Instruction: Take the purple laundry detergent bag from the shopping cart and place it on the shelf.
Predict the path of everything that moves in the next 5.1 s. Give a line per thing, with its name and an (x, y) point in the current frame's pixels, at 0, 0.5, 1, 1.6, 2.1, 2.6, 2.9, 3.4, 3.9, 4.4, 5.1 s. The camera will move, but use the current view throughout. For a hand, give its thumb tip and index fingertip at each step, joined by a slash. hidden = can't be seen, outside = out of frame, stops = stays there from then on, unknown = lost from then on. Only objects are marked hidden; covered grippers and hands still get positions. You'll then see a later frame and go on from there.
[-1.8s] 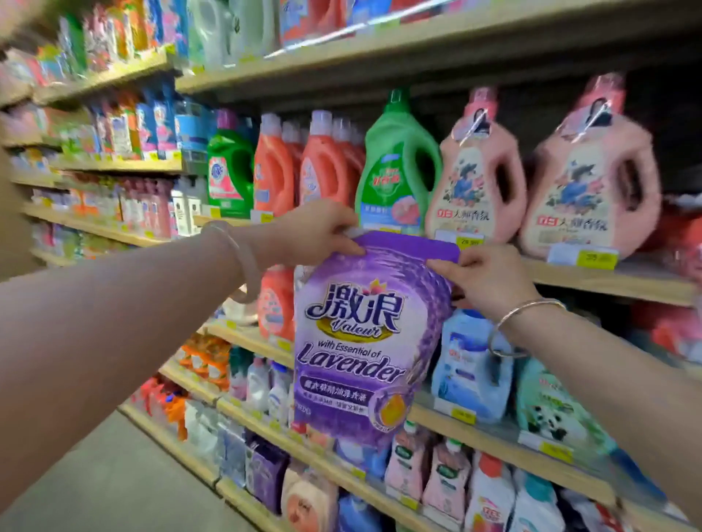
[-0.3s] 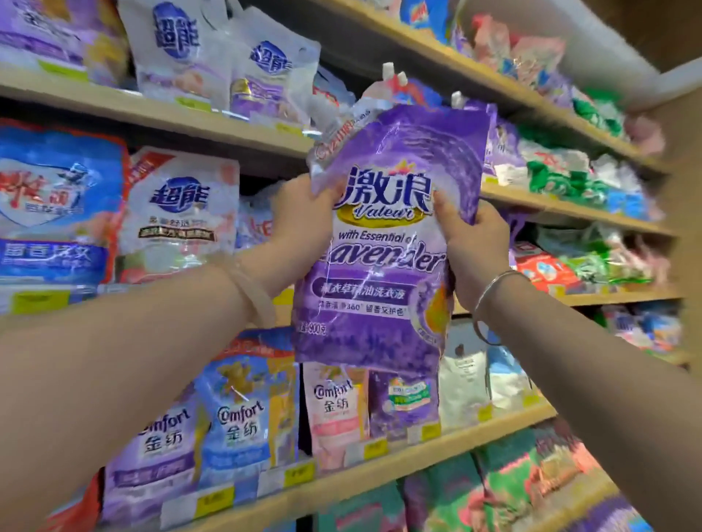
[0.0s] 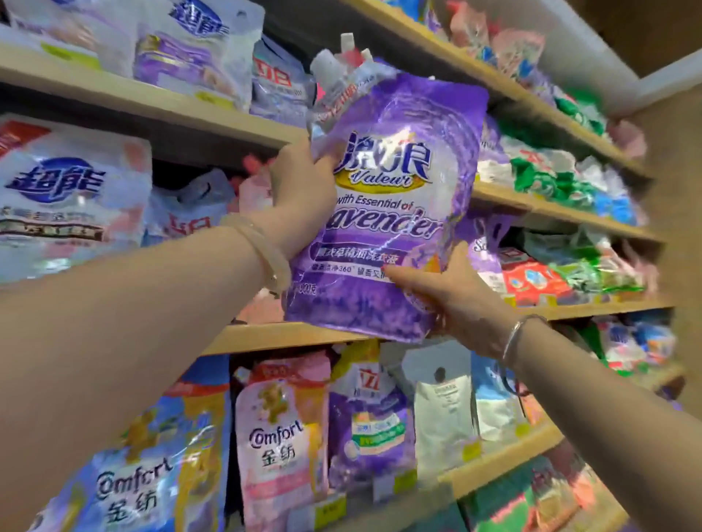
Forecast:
purple Valeur lavender detergent bag: (386, 208) (412, 191) (382, 221) (380, 233) (374, 245) (390, 246) (387, 243) (382, 245) (383, 249) (372, 261) (376, 254)
left hand: (332, 146)/(326, 160) (376, 168)/(365, 166) (357, 197)/(350, 193) (394, 242)/(351, 202) (392, 277)/(357, 227) (397, 286)/(373, 218) (389, 281)/(385, 271) (398, 265)/(379, 275) (385, 254)/(361, 275) (347, 226)/(329, 238) (350, 220)/(349, 246)
right hand: (377, 275)/(410, 249) (424, 249)/(442, 225) (390, 262)/(408, 235) (387, 273)/(396, 257) (387, 286)/(394, 274) (395, 294)/(404, 294) (401, 288)/(397, 282) (386, 287)/(381, 280) (404, 274)/(397, 280) (407, 238)/(418, 257) (419, 233)/(410, 258)

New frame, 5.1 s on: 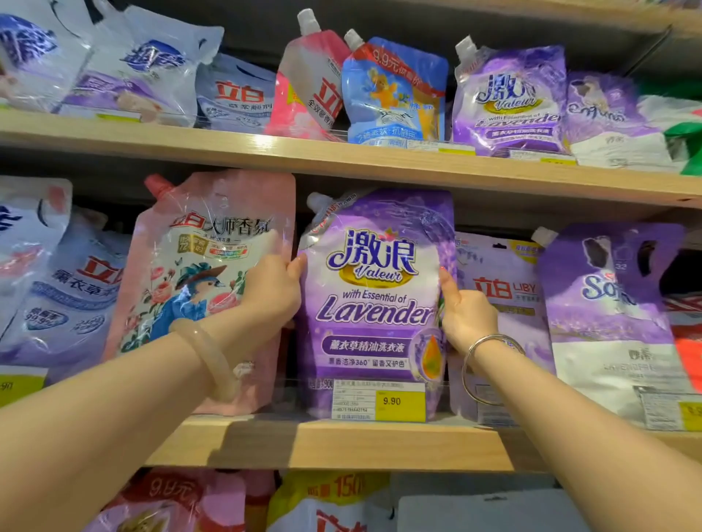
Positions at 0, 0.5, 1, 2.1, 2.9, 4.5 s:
pink floral detergent pouch: (203, 287) (203, 287) (203, 287) (204, 297) (178, 300) (178, 300)
pale blue-lilac Liby softener pouch: (68, 307) (68, 307) (68, 307) (68, 307) (68, 307) (88, 302)
left hand: (300, 251)/(296, 291) (293, 356)/(292, 354) (304, 329)/(298, 334) (159, 219)/(142, 239) (55, 272)/(54, 251) (61, 237)/(63, 273)
right hand: (445, 267)/(441, 311) (465, 370)/(458, 360) (484, 338)/(466, 334) (297, 210)/(300, 233) (103, 253)/(90, 261) (136, 246)/(162, 257)

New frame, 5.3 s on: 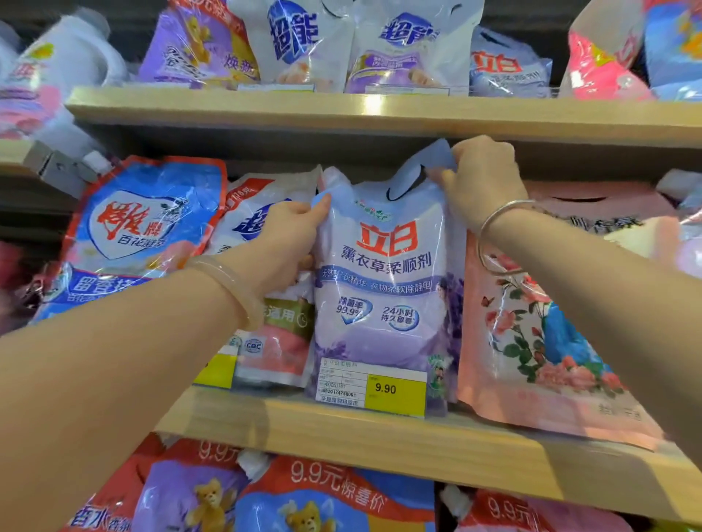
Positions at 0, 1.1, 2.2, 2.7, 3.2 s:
pale blue-lilac Liby softener pouch: (384, 280) (395, 301) (372, 301) stops
blue detergent pouch with red border: (137, 247) (137, 247) (132, 263) (124, 262) (124, 262)
left hand: (331, 191)/(336, 219) (158, 239)/(144, 222) (85, 216)/(86, 243) (170, 217)/(169, 215) (199, 247)/(200, 245)
right hand: (439, 165)/(445, 178) (348, 204)/(350, 208) (220, 191)/(237, 184) (318, 183)/(351, 182) (337, 180)/(350, 186)

